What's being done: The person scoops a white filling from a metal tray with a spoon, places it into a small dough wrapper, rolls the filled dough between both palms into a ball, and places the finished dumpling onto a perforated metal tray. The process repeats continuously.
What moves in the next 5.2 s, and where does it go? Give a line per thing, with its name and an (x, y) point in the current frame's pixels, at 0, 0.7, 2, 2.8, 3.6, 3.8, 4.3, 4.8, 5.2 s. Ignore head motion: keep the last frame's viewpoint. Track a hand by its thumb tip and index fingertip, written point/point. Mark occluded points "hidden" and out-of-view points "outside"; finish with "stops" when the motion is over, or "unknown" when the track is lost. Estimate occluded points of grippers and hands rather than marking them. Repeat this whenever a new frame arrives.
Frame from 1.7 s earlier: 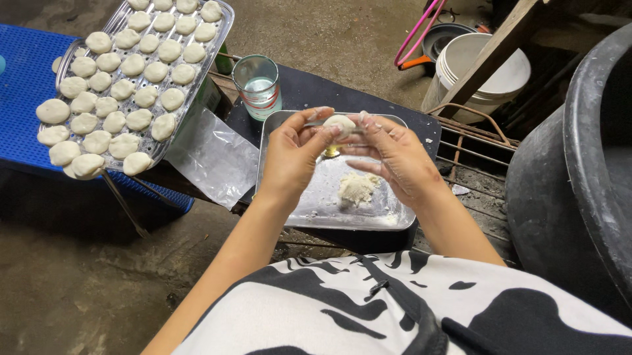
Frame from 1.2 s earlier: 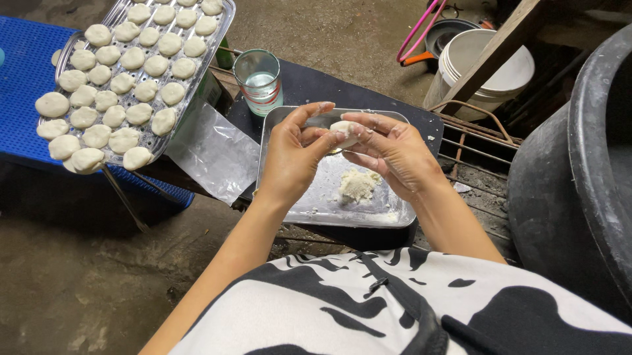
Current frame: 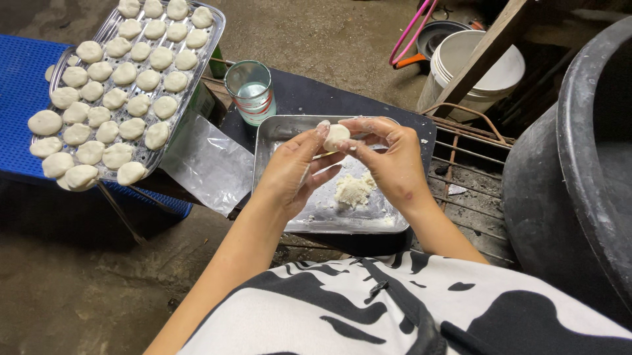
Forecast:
round white dough disc: (336, 137) (331, 149) (324, 136) (321, 153) (296, 133) (286, 121) (280, 122) (288, 130) (288, 130)
gold spoon: (303, 164) (303, 164) (303, 164) (303, 164) (303, 164) (303, 164) (303, 164) (297, 149) (282, 172)
left hand: (322, 132)/(336, 136) (331, 155)/(318, 119) (323, 141)/(318, 126) (320, 161)/(313, 136) (280, 140)/(278, 124) (282, 127)/(279, 105) (274, 138)/(271, 109) (326, 155)/(329, 141) (352, 184)/(348, 165)
right hand: (341, 146)/(341, 126) (343, 145)/(336, 142) (352, 121)/(341, 123) (335, 142)/(326, 146) (306, 135)/(303, 126) (295, 124)/(289, 119) (315, 122)/(310, 107) (372, 166)/(372, 138) (365, 195)/(359, 149)

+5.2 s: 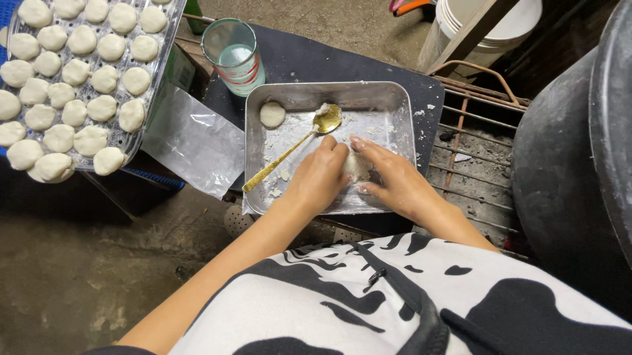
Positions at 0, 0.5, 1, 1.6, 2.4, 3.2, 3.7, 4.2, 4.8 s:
rough white dough lump: (355, 166) (357, 156) (371, 146) (365, 184) stops
small white dough piece: hidden hidden (344, 143) (350, 148) (353, 156) (347, 138) (332, 118) (330, 123) (354, 132)
left hand: (347, 177)/(342, 156) (360, 161)/(357, 145) (340, 134)/(345, 136) (338, 141)/(343, 133) (346, 151)/(349, 146) (339, 145)/(336, 122) (272, 76)/(264, 68) (250, 23)/(239, 48) (368, 170)/(363, 131)
right hand: (361, 190)/(353, 140) (359, 174)/(360, 143) (367, 161)/(375, 139) (353, 165)/(355, 136) (367, 161)/(358, 144) (387, 77)/(315, 95) (338, 77)/(315, 76) (354, 80)/(308, 77) (377, 78)/(337, 78)

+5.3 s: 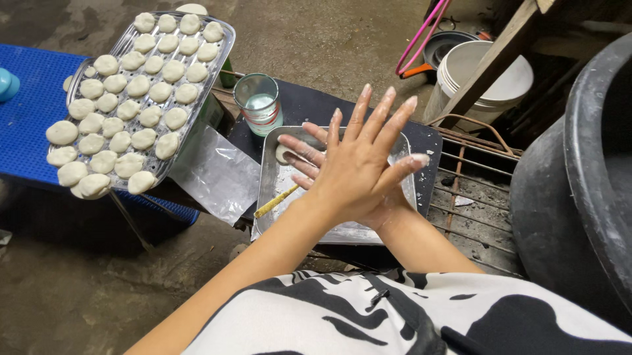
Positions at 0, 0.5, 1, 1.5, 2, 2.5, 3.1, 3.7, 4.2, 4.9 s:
left hand: (418, 161)/(406, 99) (437, 185)/(422, 112) (440, 190)/(428, 120) (434, 190)/(422, 124) (412, 196)/(393, 131) (384, 164)/(365, 112) (382, 164)/(369, 117) (396, 168)/(389, 122) (400, 152)/(391, 103) (397, 165)/(383, 114)
right hand: (373, 123)/(309, 124) (370, 134)/(323, 125) (361, 130)/(326, 127) (393, 126)/(340, 118) (390, 134)/(340, 127) (388, 139)/(339, 133) (396, 136)/(345, 129) (394, 137)/(347, 128) (383, 142)/(336, 127) (401, 135)/(348, 126)

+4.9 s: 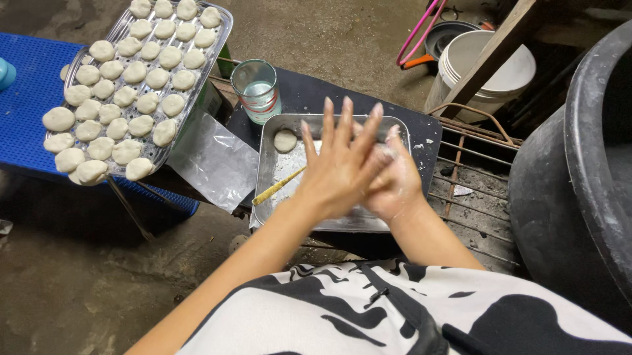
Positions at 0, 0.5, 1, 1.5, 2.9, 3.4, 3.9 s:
left hand: (393, 152)/(379, 102) (413, 131)/(399, 81) (491, 172)/(496, 97) (471, 164)/(467, 102) (417, 99)/(412, 66) (325, 75)/(351, 79) (333, 96)/(365, 103)
right hand: (398, 124)/(344, 115) (389, 127)/(345, 110) (394, 122)/(339, 122) (432, 116)/(382, 101) (451, 109)/(413, 79) (389, 126)/(372, 76) (390, 107)/(375, 67)

